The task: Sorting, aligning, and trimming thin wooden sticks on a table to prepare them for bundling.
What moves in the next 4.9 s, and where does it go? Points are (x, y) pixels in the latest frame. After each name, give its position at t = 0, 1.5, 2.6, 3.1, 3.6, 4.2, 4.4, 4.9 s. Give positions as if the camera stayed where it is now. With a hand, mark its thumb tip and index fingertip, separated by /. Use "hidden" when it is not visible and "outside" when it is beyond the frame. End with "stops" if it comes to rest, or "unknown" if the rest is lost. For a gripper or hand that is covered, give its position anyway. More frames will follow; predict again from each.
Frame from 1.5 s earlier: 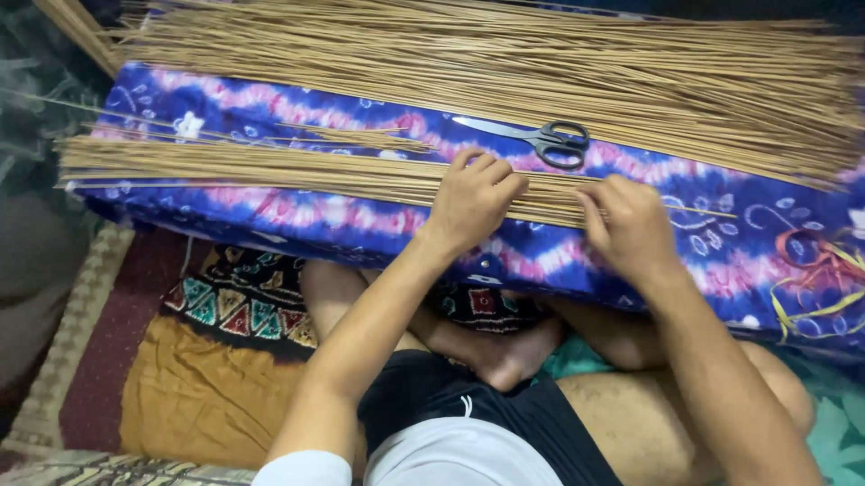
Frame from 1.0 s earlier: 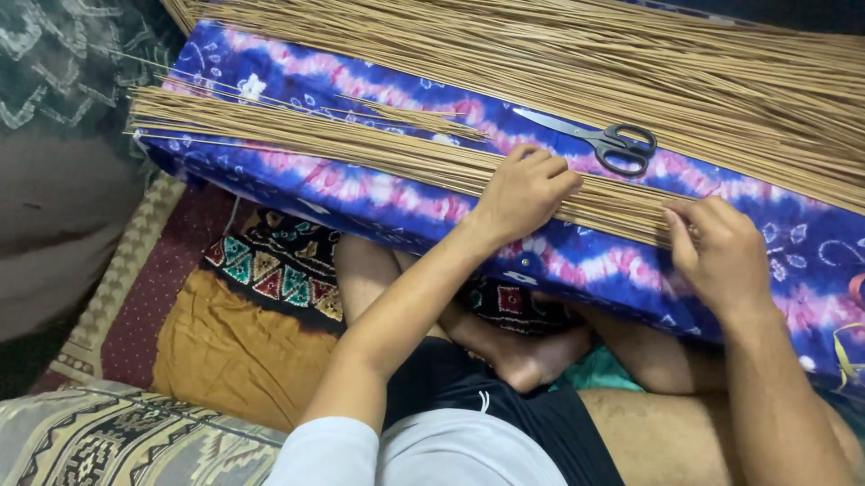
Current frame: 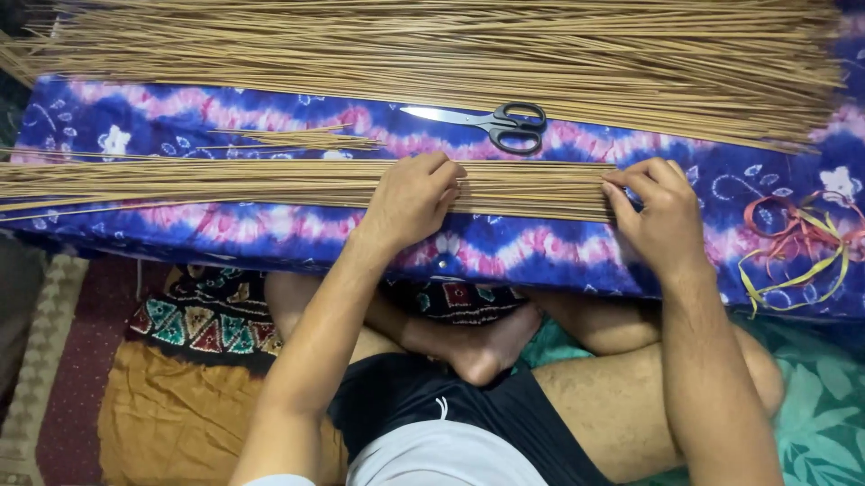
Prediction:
long thin wooden stick: (268, 162) (292, 167) (321, 149) (332, 149) (297, 164) (386, 173) (404, 177) (415, 180)
left hand: (455, 194)/(449, 184) (430, 183)/(442, 171) (465, 162)/(474, 161) (477, 164)/(479, 161) (491, 186)/(485, 192) (478, 188)/(469, 192) (476, 193)/(467, 193) (483, 199)/(467, 199)
right hand: (604, 187)/(606, 179) (624, 185)/(626, 172) (640, 190)/(671, 158) (656, 194)/(715, 161) (527, 202)/(516, 193) (529, 215)/(520, 203) (534, 218)/(525, 207) (520, 223)/(521, 204)

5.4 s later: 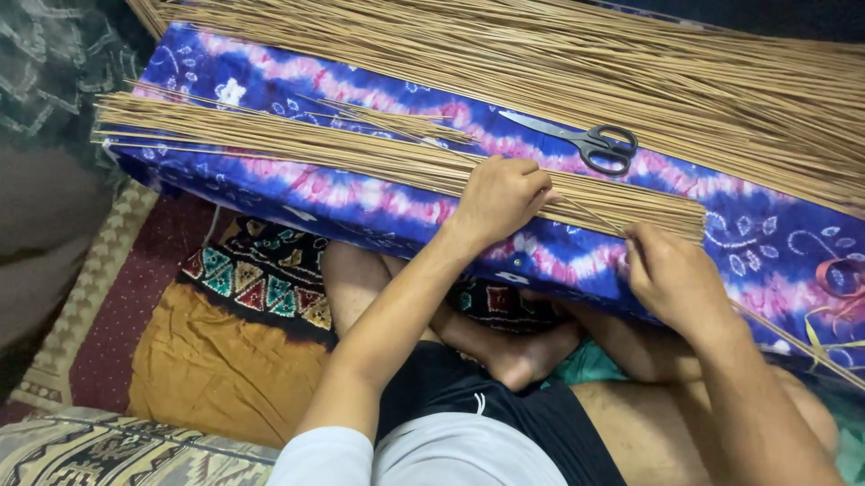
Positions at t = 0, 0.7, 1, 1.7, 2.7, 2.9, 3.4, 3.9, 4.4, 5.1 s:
black-handled scissors: (582, 140) (582, 140) (582, 140) (582, 140) (575, 134) (575, 138) (593, 128) (557, 149) (536, 144) (534, 140)
long thin wooden stick: (565, 198) (654, 248) (658, 273) (680, 311) (581, 293) stops
left hand: (555, 195)/(538, 191) (560, 194)/(553, 191) (584, 220)/(571, 214) (528, 171)/(526, 184) (486, 164)/(497, 149) (488, 166)/(498, 153) (490, 165)/(500, 150) (493, 179)/(503, 154) (493, 174)/(506, 151) (499, 177)/(510, 156)
right hand: (630, 250)/(633, 233) (651, 258)/(638, 243) (610, 251)/(597, 232) (613, 227)/(591, 221) (603, 153)/(606, 138) (604, 156)/(603, 136) (617, 154)/(621, 140) (558, 185)/(611, 168) (551, 167)/(578, 156) (548, 159)/(589, 144)

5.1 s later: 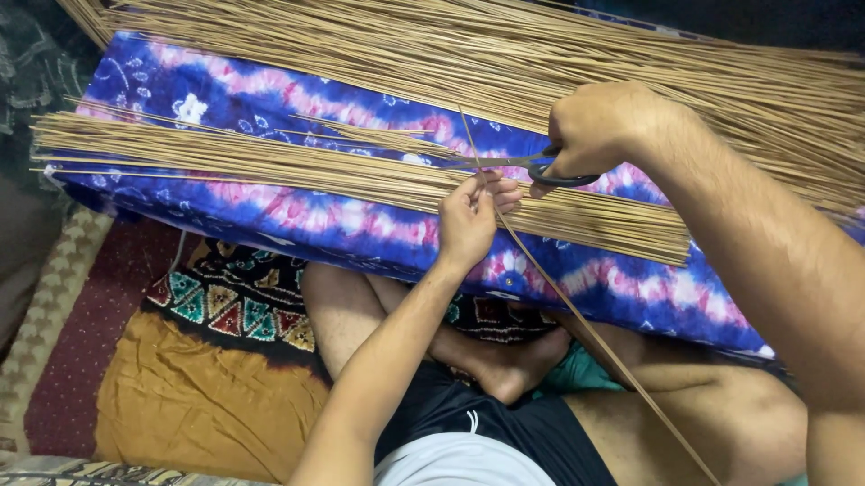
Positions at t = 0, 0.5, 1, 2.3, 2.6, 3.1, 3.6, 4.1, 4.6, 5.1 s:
black-handled scissors: (530, 162) (541, 139) (566, 153) (572, 149) stops
long thin wooden stick: (577, 313) (585, 329) (589, 333) (676, 274) (648, 253) (564, 225) (495, 215) (418, 194) (392, 159) (407, 155)
left hand: (491, 196)/(502, 175) (493, 195)/(503, 178) (483, 188)/(495, 176) (490, 197)/(487, 196) (484, 201)/(484, 199) (492, 206)/(491, 205) (528, 220)/(524, 219) (548, 224)/(543, 222) (541, 191)/(537, 191) (533, 191)/(530, 191)
right hand: (544, 180)/(583, 165) (545, 170)/(590, 151) (597, 158)/(600, 148) (599, 244)/(592, 249) (607, 242)/(605, 250) (619, 239)/(616, 242) (591, 240)/(590, 242) (596, 241)/(595, 242) (707, 226)/(705, 212) (701, 225)/(706, 213)

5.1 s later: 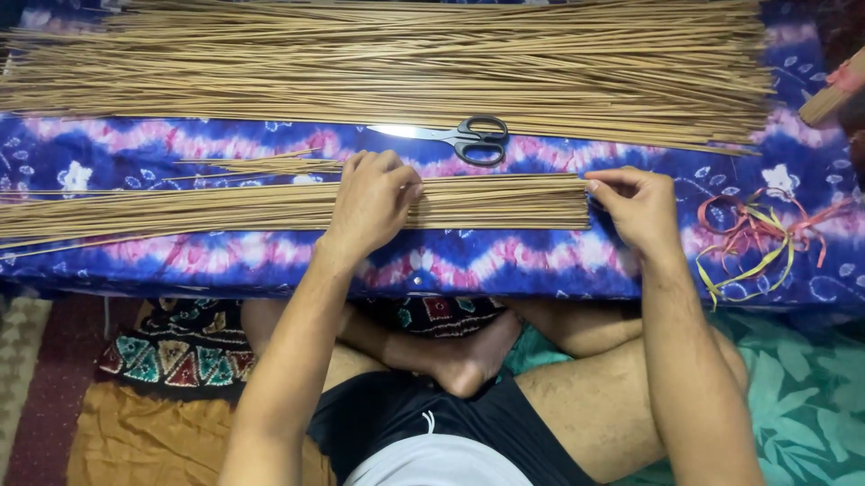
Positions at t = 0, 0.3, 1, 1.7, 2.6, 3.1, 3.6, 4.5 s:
long thin wooden stick: hidden hidden hidden hidden hidden hidden (363, 116) (352, 159)
left hand: (415, 191)/(412, 192) (416, 195)/(413, 187) (419, 206)/(411, 176) (256, 170)/(256, 165) (241, 172)/(242, 165) (246, 168)/(250, 169) (250, 170)/(254, 172) (312, 196)/(313, 189)
right hand: (588, 187)/(590, 174) (581, 190)/(586, 178) (571, 202)/(579, 164) (356, 161)/(353, 148) (300, 88)/(303, 91) (327, 151)/(327, 148) (402, 108)/(402, 101) (413, 152)/(405, 152)

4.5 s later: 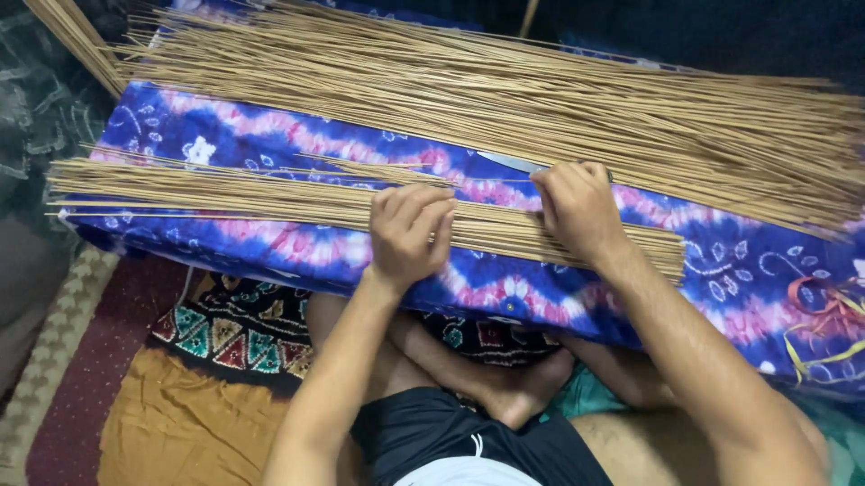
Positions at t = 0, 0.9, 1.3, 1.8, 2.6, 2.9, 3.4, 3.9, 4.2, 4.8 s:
long thin wooden stick: (480, 180) (488, 233) (389, 199) (382, 197) (377, 179) (381, 185) (376, 181) (374, 178) (370, 173) (373, 167)
left hand: (455, 210)/(457, 204) (557, 248)/(561, 249) (472, 216)/(478, 216) (563, 241)/(576, 244) (551, 224)/(555, 218) (537, 235)/(541, 228) (533, 236)/(539, 227) (529, 229)/(538, 219) stops
right hand: (541, 185)/(535, 183) (585, 261)/(582, 254) (691, 259)/(691, 253) (649, 264)/(644, 255) (690, 262)/(688, 249) (685, 264)/(686, 256) stops

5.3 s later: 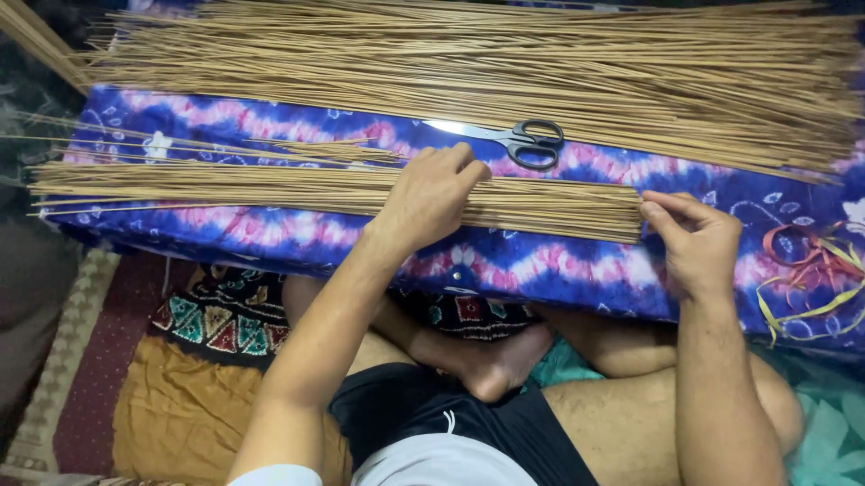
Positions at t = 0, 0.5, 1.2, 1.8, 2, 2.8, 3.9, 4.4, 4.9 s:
long thin wooden stick: (304, 158) (329, 162) (345, 169) (346, 169) (345, 170) (300, 163) (379, 167) (443, 191) (509, 214)
left hand: (466, 186)/(480, 174) (492, 186)/(495, 180) (501, 187)/(494, 185) (500, 186)/(495, 186) (497, 185)/(497, 184) (484, 186)/(484, 189) (499, 193)/(487, 195) (511, 213)/(500, 211) (527, 224)/(515, 226)
right hand: (647, 210)/(649, 196) (677, 201)/(687, 193) (673, 198)/(690, 180) (676, 196)/(691, 179) (674, 195)/(688, 180) (655, 218)/(655, 183) (615, 229)/(609, 221) (574, 237)/(565, 226) (562, 248)/(552, 241)

